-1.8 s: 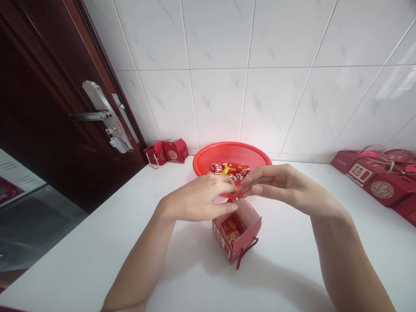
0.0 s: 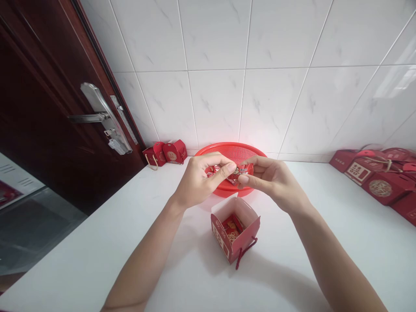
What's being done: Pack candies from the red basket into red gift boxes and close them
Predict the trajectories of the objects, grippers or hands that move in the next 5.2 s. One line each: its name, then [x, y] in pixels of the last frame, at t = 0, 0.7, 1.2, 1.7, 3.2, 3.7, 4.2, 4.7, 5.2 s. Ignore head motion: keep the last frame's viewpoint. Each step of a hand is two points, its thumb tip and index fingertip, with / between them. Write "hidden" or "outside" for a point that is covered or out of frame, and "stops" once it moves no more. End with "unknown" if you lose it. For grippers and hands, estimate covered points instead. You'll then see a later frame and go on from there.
red wrapped candy: [240, 171] [244, 167] [244, 166] [245, 168] [244, 165] [244, 162] [244, 163] [243, 163] [240, 161]
left hand: [239, 166]/[239, 177] [240, 167]/[244, 171] [240, 166]/[242, 173] [240, 167]/[244, 177] [239, 172]/[231, 186] [239, 170]/[242, 160] [242, 176]/[242, 156] [244, 175]/[241, 157] [242, 172]/[239, 156]
right hand: [237, 180]/[238, 176] [238, 170]/[237, 177] [237, 173]/[238, 175] [244, 170]/[247, 175] [251, 157]/[252, 169] [253, 156]/[254, 169] [251, 156]/[254, 170] [250, 156]/[253, 171] [245, 167]/[247, 157]

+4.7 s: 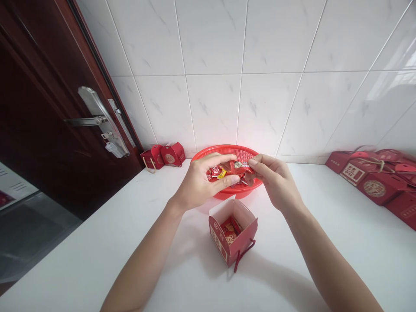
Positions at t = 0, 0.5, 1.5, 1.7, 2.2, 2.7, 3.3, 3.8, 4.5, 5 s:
left hand: [241, 177]/[238, 160] [239, 174]/[236, 159] [236, 177]/[237, 160] [232, 164]/[235, 161] [229, 164]/[234, 164] [231, 163]/[235, 167] [236, 168]/[239, 166] [238, 172]/[241, 164] [235, 174]/[236, 155] [234, 172]/[235, 156]
right hand: [246, 159]/[250, 173] [242, 169]/[244, 160] [241, 171]/[245, 161] [240, 173]/[244, 163] [237, 177]/[244, 166] [237, 178]/[244, 168] [237, 176]/[244, 167] [243, 170]/[247, 170] [245, 171]/[247, 156] [245, 172]/[245, 157]

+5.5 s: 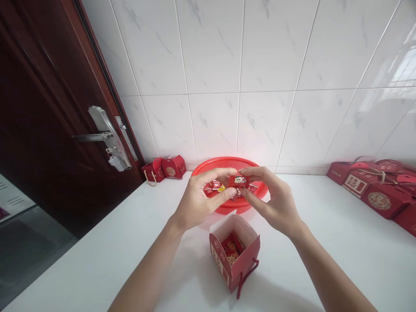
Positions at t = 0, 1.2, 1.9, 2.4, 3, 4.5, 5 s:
red gift box with cord handle: [235, 253] [235, 253] [235, 253] [235, 253] [235, 253] [240, 269] [240, 268]
red wrapped candy: [239, 181] [241, 179] [241, 183] [240, 185] [230, 197] [249, 249] [244, 254]
left hand: [237, 190]/[239, 174] [237, 188]/[240, 178] [240, 185]/[245, 184] [242, 182]/[243, 195] [238, 204]/[234, 220] [229, 286]/[236, 262] [233, 277]/[236, 256]
right hand: [244, 189]/[241, 177] [244, 184]/[240, 177] [243, 183]/[244, 195] [244, 182]/[249, 198] [233, 188]/[250, 205] [256, 249]/[257, 266] [241, 255]/[259, 273]

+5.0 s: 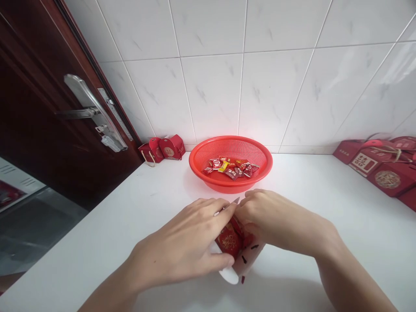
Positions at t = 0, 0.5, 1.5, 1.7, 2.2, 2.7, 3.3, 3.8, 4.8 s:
red gift box with cord handle: [239, 244] [236, 245] [237, 241] [237, 241] [230, 225] [229, 239] [238, 236] [239, 234] [237, 231]
left hand: [231, 252]/[236, 232] [234, 252]/[246, 217] [229, 233]/[237, 221] [225, 234]/[243, 215] [208, 210]/[242, 187] [222, 210]/[244, 213] [222, 247]/[219, 256] [215, 243]/[219, 248] [220, 241]/[228, 247]
right hand: [240, 232]/[258, 248] [249, 260]/[245, 280] [243, 221]/[233, 231] [246, 207]/[248, 205] [254, 215]/[270, 231] [255, 225]/[270, 243] [259, 237]/[266, 259] stops

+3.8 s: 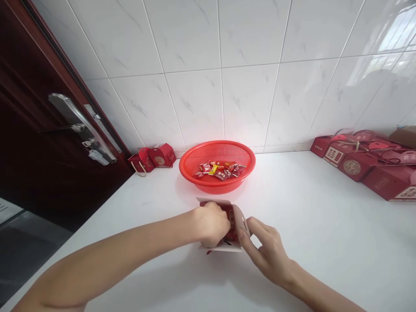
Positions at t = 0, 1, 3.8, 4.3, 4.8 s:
red gift box with cord handle: [226, 227] [224, 225] [230, 217] [226, 221] [226, 213]
left hand: [207, 240]/[211, 244] [212, 239]/[219, 243] [224, 228]/[226, 226] [222, 233]/[232, 202] [219, 222]/[219, 191]
right hand: [244, 229]/[250, 245] [245, 227]/[252, 243] [251, 216]/[258, 233] [246, 218]/[244, 227] [247, 216]/[246, 218]

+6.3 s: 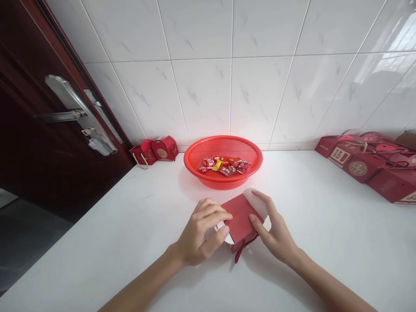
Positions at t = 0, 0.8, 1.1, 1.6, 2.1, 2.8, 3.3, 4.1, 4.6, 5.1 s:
left hand: [225, 227]/[233, 223] [225, 226]/[231, 230] [225, 227]/[230, 229] [224, 227]/[233, 224] [224, 227]/[234, 223] [227, 229]/[233, 232] [224, 238]/[236, 213] [236, 224]/[233, 202] [236, 223]/[237, 213] [240, 232]/[240, 206]
right hand: [252, 212]/[250, 193] [253, 213]/[249, 193] [253, 212]/[250, 193] [252, 211]/[250, 193] [249, 213]/[249, 193] [249, 215]/[248, 192] [249, 214]/[253, 190] [247, 217]/[238, 203] [245, 220]/[237, 205] [249, 216]/[249, 193]

